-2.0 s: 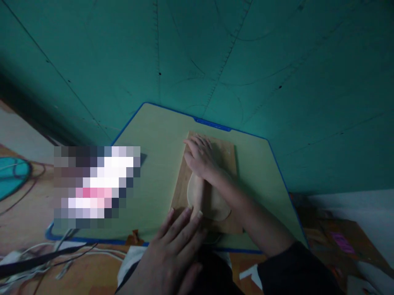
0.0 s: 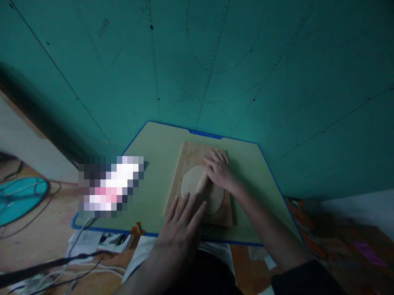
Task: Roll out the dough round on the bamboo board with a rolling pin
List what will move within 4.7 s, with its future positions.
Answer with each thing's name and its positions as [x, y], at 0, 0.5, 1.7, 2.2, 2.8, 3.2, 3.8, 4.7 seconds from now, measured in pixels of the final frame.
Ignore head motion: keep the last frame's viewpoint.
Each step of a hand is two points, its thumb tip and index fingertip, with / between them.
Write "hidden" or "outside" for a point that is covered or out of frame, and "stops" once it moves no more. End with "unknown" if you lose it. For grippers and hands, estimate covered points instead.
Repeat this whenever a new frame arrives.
wooden rolling pin: [202, 187] [196, 175] [194, 182] [199, 192] [204, 187] [201, 179] [199, 182] [202, 204]
left hand: [188, 225]/[204, 204] [186, 177]/[184, 173] [188, 172]/[184, 162] [195, 193]/[192, 175] [199, 172]/[195, 161] [202, 157]/[197, 152] [199, 166]/[198, 161] [194, 207]/[199, 188]
right hand: [206, 165]/[201, 157] [216, 161]/[208, 153] [200, 158]/[201, 154] [207, 176]/[206, 163] [216, 179]/[215, 168] [217, 170]/[216, 158] [204, 166]/[201, 157] [201, 211]/[199, 187]

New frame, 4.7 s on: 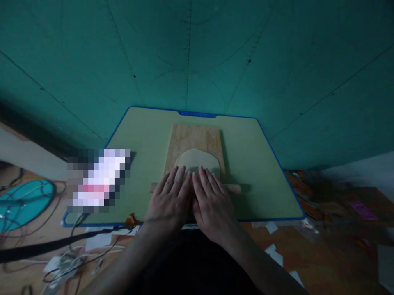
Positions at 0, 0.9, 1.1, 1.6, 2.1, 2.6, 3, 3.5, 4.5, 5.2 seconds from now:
wooden rolling pin: [196, 188] [193, 171] [193, 172] [192, 179] [193, 169] [191, 155] [193, 164] [195, 179] [195, 181] [195, 187]
left hand: [188, 192]/[192, 173] [181, 164]/[180, 160] [184, 168]/[181, 162] [185, 185]/[180, 167] [183, 155]/[178, 147] [178, 128]/[176, 134] [179, 146]/[175, 142] [179, 175]/[177, 159] [181, 184]/[179, 166] [175, 201]/[177, 179]
right hand: [195, 195]/[191, 172] [206, 154]/[200, 138] [207, 159]/[202, 142] [201, 168]/[200, 155] [217, 157]/[212, 154] [214, 138]/[211, 138] [213, 152]/[209, 148] [212, 184]/[210, 165] [214, 191]/[211, 170] [217, 208]/[214, 184]

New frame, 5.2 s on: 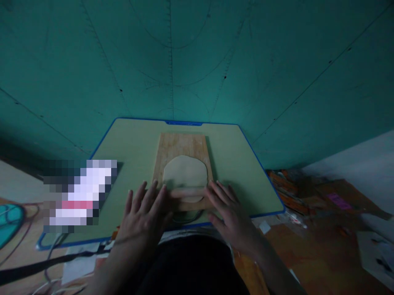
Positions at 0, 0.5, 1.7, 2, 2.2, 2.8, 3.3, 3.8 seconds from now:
wooden rolling pin: [184, 193] [185, 196] [199, 180] [199, 182] [198, 185] [201, 201] [199, 185] [194, 170]
left hand: [165, 209]/[166, 186] [165, 220]/[167, 195] [183, 189]/[190, 181] [185, 196]/[187, 176] [191, 202]/[186, 175] [190, 240]/[192, 212] [194, 199]/[189, 177] [199, 149]/[186, 140]
right hand: [207, 211]/[203, 188] [209, 215]/[208, 190] [208, 150]/[204, 153] [198, 159]/[199, 155] [204, 167]/[202, 154] [211, 193]/[207, 178] [205, 167]/[202, 158] [202, 148]/[201, 145]

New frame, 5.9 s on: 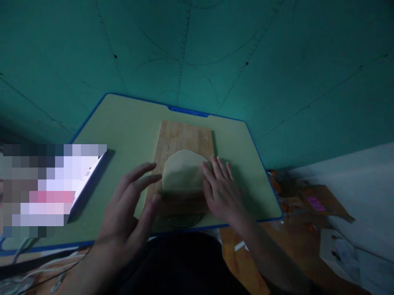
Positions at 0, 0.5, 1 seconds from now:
wooden rolling pin: [197, 197] [201, 208] [156, 153]
left hand: [154, 193]/[161, 178] [175, 223]/[187, 202] [124, 210]/[131, 180]
right hand: [205, 183]/[202, 164] [205, 209]/[203, 183] [221, 208]/[216, 188]

